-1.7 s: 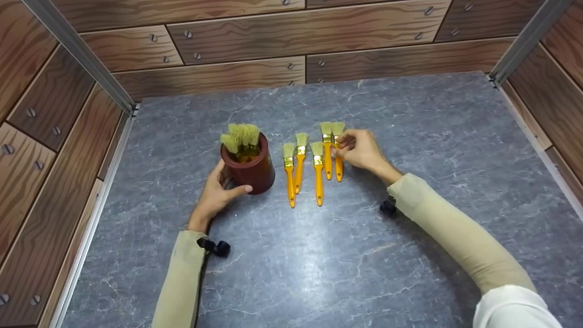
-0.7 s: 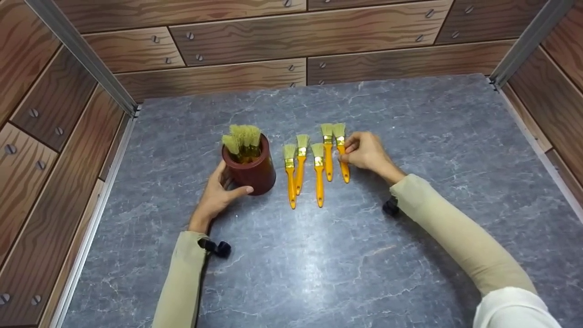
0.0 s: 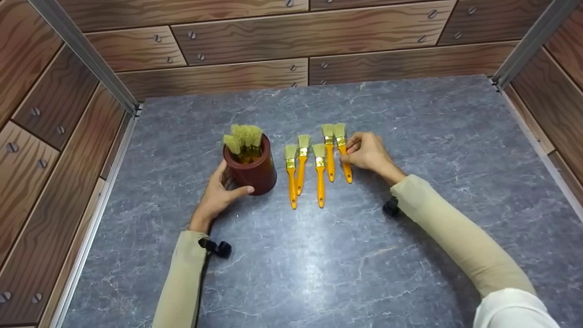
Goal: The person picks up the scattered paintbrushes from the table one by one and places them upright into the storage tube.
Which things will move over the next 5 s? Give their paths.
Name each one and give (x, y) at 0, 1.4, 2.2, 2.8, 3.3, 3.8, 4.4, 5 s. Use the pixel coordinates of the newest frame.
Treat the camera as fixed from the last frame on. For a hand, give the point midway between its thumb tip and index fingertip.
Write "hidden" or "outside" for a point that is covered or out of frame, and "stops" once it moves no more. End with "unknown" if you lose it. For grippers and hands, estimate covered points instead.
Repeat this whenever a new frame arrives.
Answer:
yellow-handled paintbrush: (343, 153) (335, 135) (288, 118) (257, 119) (238, 128) (248, 153) stops
right hand: (351, 160) (342, 144) (297, 132) (267, 133) (248, 139) (242, 143) (257, 134) (293, 133)

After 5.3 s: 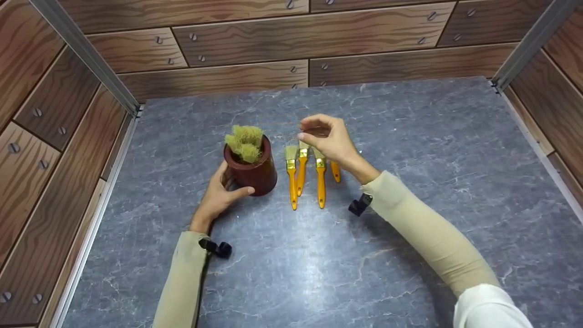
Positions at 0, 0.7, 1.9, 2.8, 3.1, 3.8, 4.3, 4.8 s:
yellow-handled paintbrush: (334, 166) (334, 166) (331, 153) (330, 153) (331, 152) (332, 147) (325, 137) (305, 133)
right hand: (308, 136) (331, 148) (338, 157) (339, 159) (339, 159) (340, 154) (333, 148) (314, 146)

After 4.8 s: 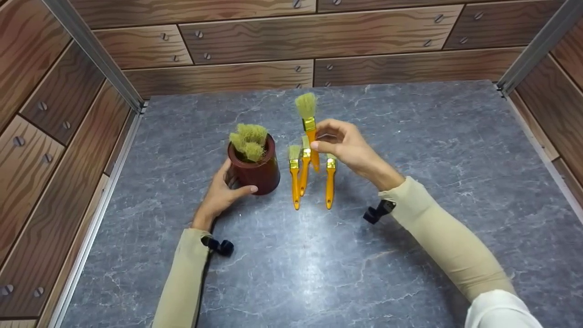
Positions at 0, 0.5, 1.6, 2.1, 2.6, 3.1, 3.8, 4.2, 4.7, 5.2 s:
yellow-handled paintbrush: (311, 133) (282, 124) (234, 115) (238, 135) (238, 143) stops
right hand: (318, 146) (290, 138) (246, 127) (246, 131) (252, 129) (278, 130) (310, 149) (325, 166) (336, 180) (337, 183)

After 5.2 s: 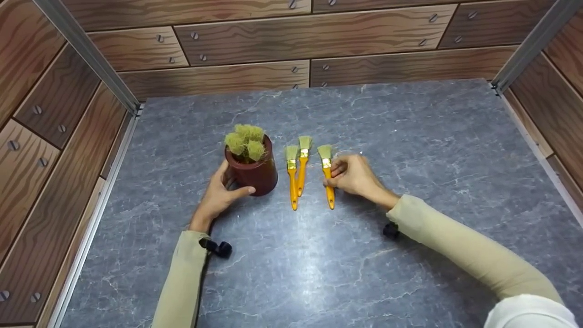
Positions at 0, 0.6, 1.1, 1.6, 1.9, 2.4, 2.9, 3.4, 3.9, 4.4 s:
yellow-handled paintbrush: (328, 176) (328, 174) (328, 175) (328, 166) (324, 160) (313, 153) (293, 146) (270, 137) (248, 133) (237, 128)
right hand: (335, 182) (337, 182) (336, 182) (337, 176) (333, 171) (320, 166) (300, 157) (279, 151) (256, 146) (247, 140)

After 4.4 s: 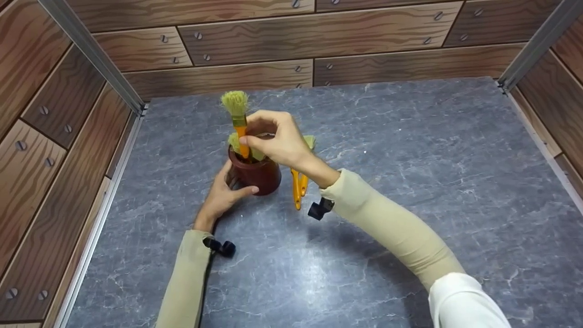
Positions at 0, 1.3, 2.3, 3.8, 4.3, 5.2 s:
yellow-handled paintbrush: (240, 128) (254, 154) stops
yellow-handled paintbrush: (305, 181) (305, 181) (305, 181) (311, 165) (312, 164) (291, 126)
right hand: (251, 140) (278, 135) (308, 161) (319, 172) (320, 172) (299, 140)

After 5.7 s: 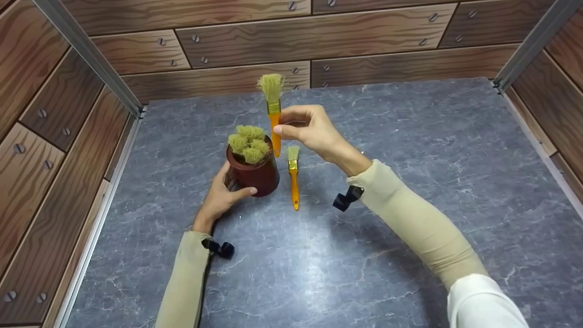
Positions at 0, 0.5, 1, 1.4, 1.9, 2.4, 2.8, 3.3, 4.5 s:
yellow-handled paintbrush: (274, 117) (264, 112) (258, 123) (258, 133) stops
right hand: (282, 132) (272, 127) (267, 136) (272, 128) (282, 137) (294, 160) (300, 181) (302, 185) (306, 178)

